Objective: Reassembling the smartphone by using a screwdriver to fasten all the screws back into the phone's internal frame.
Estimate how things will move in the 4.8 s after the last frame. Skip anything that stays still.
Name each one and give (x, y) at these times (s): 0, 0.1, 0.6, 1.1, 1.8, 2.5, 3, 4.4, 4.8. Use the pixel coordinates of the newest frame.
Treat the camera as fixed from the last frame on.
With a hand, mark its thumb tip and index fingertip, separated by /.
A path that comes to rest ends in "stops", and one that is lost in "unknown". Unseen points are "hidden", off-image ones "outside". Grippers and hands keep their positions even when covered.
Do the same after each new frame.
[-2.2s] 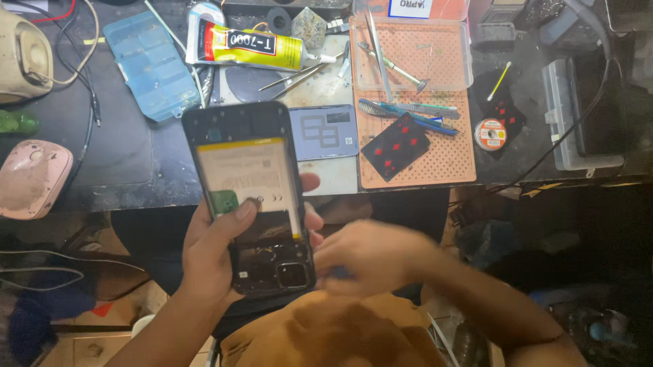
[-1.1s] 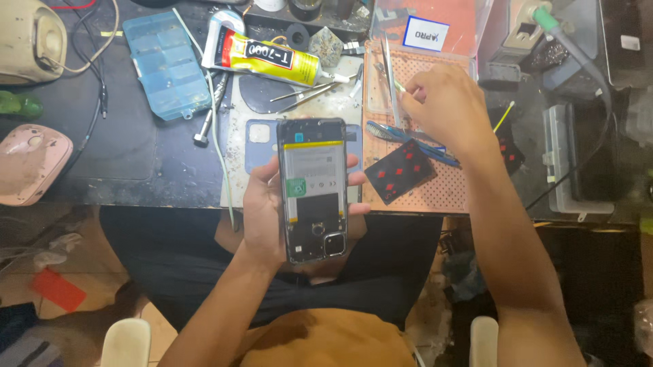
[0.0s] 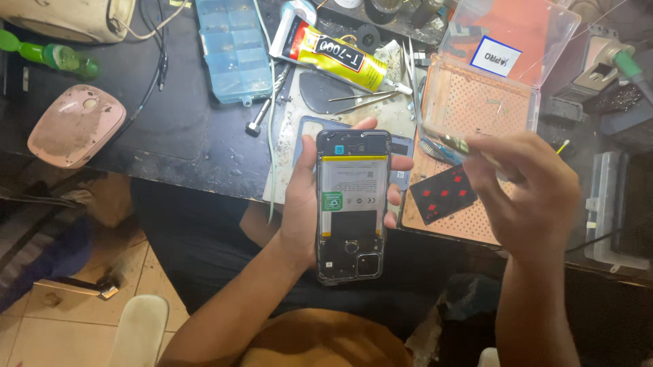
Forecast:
black smartphone with exposed battery: (352, 206) (358, 210) (365, 224) (394, 261) (390, 263) (383, 261) (364, 242) (366, 232) (372, 214)
gold precision screwdriver: (477, 154) (462, 185) (473, 206) (432, 184) (429, 181) (460, 168) (443, 162) (430, 200) (448, 175)
left hand: (307, 134)/(378, 122) (316, 137)/(387, 128) (329, 150)/(396, 142) (389, 189)/(443, 211) (388, 187)/(445, 225) (375, 180)/(431, 196) (340, 162)/(402, 169) (357, 165)/(398, 168) (354, 145)/(403, 147)
right hand: (471, 154)/(473, 145) (463, 185)/(467, 178) (467, 199)/(467, 191) (396, 202)/(398, 182) (420, 191)/(395, 185) (441, 147)/(432, 164) (462, 162)/(448, 167) (431, 195)/(462, 209) (461, 176)/(444, 159)

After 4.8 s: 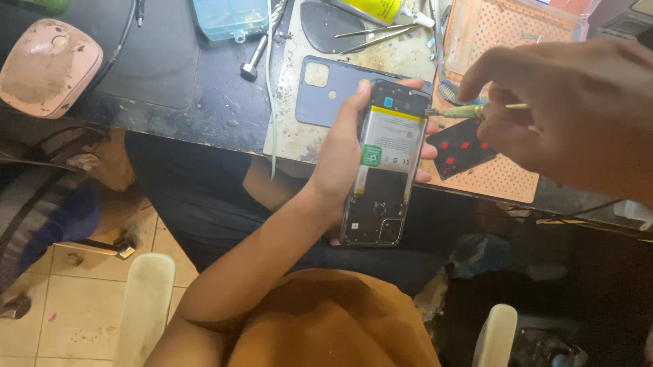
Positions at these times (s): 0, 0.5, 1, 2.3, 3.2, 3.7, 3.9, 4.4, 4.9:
black smartphone with exposed battery: (386, 165) (390, 165) (401, 157) (398, 158) (397, 159) (401, 160) (400, 160) (396, 162) (408, 173)
gold precision screwdriver: (482, 110) (495, 103) (516, 100) (524, 120) (527, 115) (506, 109) (502, 109) (505, 113) (508, 135)
left hand: (365, 82)/(423, 86) (376, 83)/(430, 88) (385, 76)/(441, 78) (381, 74)/(441, 81) (382, 74)/(442, 83) (392, 79)/(443, 87) (390, 79)/(444, 89) (387, 77)/(444, 90) (411, 103)/(450, 104)
right hand: (492, 118)/(472, 99) (494, 112)/(491, 58) (512, 112)/(521, 51) (538, 106)/(546, 86) (536, 116)/(565, 87) (521, 114)/(503, 87) (498, 92)/(503, 72) (513, 100)/(507, 72) (508, 143)/(531, 155)

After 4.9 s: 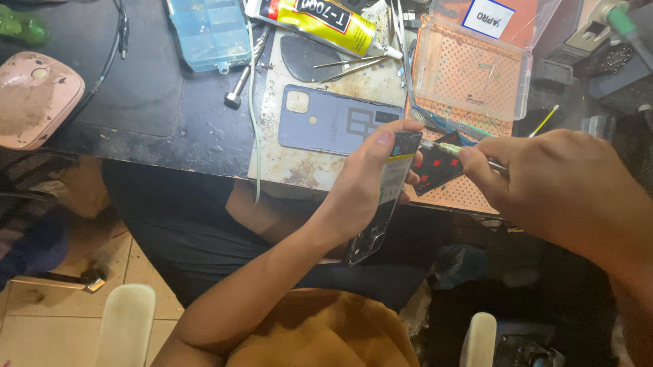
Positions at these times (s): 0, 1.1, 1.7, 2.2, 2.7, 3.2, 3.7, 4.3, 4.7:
black smartphone with exposed battery: (388, 194) (384, 202) (384, 200) (384, 197) (383, 196) (382, 196) (375, 191) (370, 192) (369, 194)
gold precision screwdriver: (473, 156) (466, 166) (464, 163) (469, 162) (464, 162) (464, 162) (468, 164) (457, 163) (453, 171)
left hand: (387, 132)/(421, 130) (392, 133)/(424, 140) (389, 132)/(424, 136) (390, 133)/(422, 135) (384, 128)/(420, 136) (382, 128)/(418, 133) (367, 116)/(416, 127) (360, 111)/(410, 121) (394, 144)/(392, 138)
right hand: (474, 164)/(495, 174) (457, 160)/(482, 180) (446, 170)/(471, 162) (448, 164)/(484, 164) (456, 152)/(490, 178) (457, 154)/(492, 185) (447, 165)/(469, 163) (441, 163)/(449, 155) (431, 166)/(444, 161)

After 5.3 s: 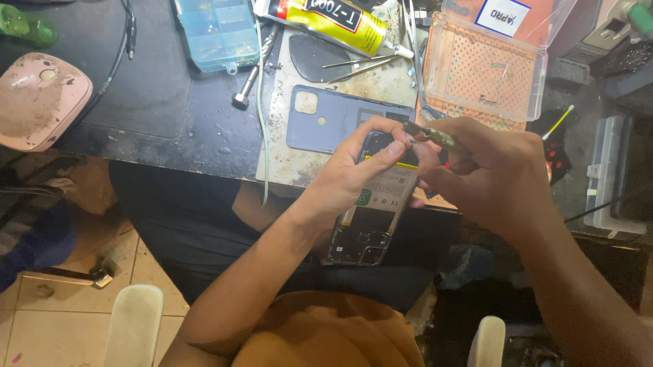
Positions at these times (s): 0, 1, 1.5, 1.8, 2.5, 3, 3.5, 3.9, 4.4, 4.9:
gold precision screwdriver: (447, 144) (427, 131) (459, 129) (447, 154) (458, 158) (459, 159) (463, 165) (461, 153) (474, 143) (478, 146)
left hand: (403, 146)/(402, 145) (392, 133)/(390, 135) (390, 135)/(390, 135) (391, 134)/(392, 133) (357, 108)/(415, 126) (364, 111)/(418, 127) (377, 121)/(425, 133) (391, 119)/(430, 137) (379, 112)/(420, 129) (379, 111)/(421, 127)
right hand: (426, 147)/(427, 137) (423, 152)/(425, 151) (459, 136)/(461, 122) (443, 154)/(438, 146) (465, 158)/(454, 153) (467, 159)/(456, 154) (457, 166)/(461, 157) (466, 166)/(447, 153) (469, 155)/(475, 110) (475, 136)/(482, 125)

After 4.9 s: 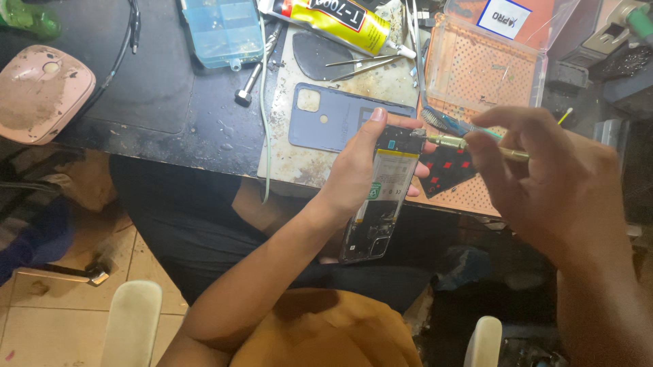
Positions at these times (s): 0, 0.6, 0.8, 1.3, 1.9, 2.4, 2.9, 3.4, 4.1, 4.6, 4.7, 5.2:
gold precision screwdriver: (480, 147) (480, 149) (481, 154) (476, 148) (469, 152) (461, 151) (461, 162) (451, 163) (458, 166) stops
left hand: (382, 111)/(423, 127) (379, 109)/(422, 126) (374, 106)/(423, 126) (375, 107)/(423, 127) (386, 114)/(425, 132) (383, 114)/(424, 131) (391, 121)/(423, 137) (398, 127)/(425, 145) (396, 129)/(426, 143) (394, 124)/(424, 139) (394, 125)/(424, 138) (384, 115)/(423, 135)
right hand: (477, 137)/(483, 126) (476, 144)/(491, 116) (479, 152)/(501, 122) (482, 145)/(511, 121) (472, 154)/(476, 137) (466, 143)/(462, 129) (469, 169)/(464, 160) (442, 168)/(470, 177) (430, 171)/(478, 148) (426, 172)/(477, 149) (448, 156)/(484, 183) (444, 158)/(453, 165)

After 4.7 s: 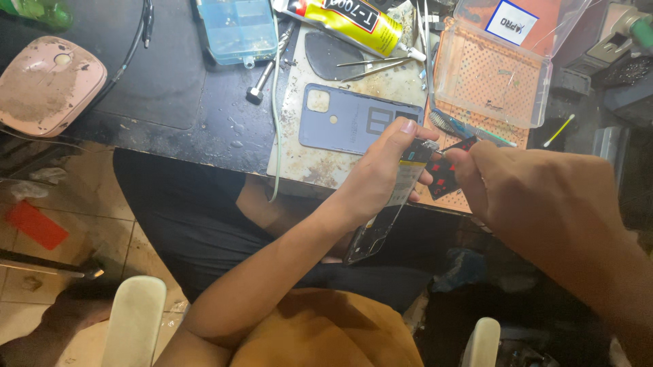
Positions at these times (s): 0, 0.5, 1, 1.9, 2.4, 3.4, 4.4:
gold precision screwdriver: (469, 165) (472, 169) (469, 167) (450, 165) (451, 160) (477, 154) (477, 167)
left hand: (410, 126)/(438, 139) (401, 115)/(437, 136) (403, 117)/(439, 137) (415, 128)/(441, 146) (418, 128)/(441, 147) (418, 120)/(447, 127) (416, 122)/(447, 137)
right hand: (461, 157)/(497, 185) (457, 159)/(465, 167) (449, 161)/(453, 158) (445, 167)/(482, 196) (447, 165)/(479, 190) (449, 154)/(490, 153) (455, 172)/(492, 157)

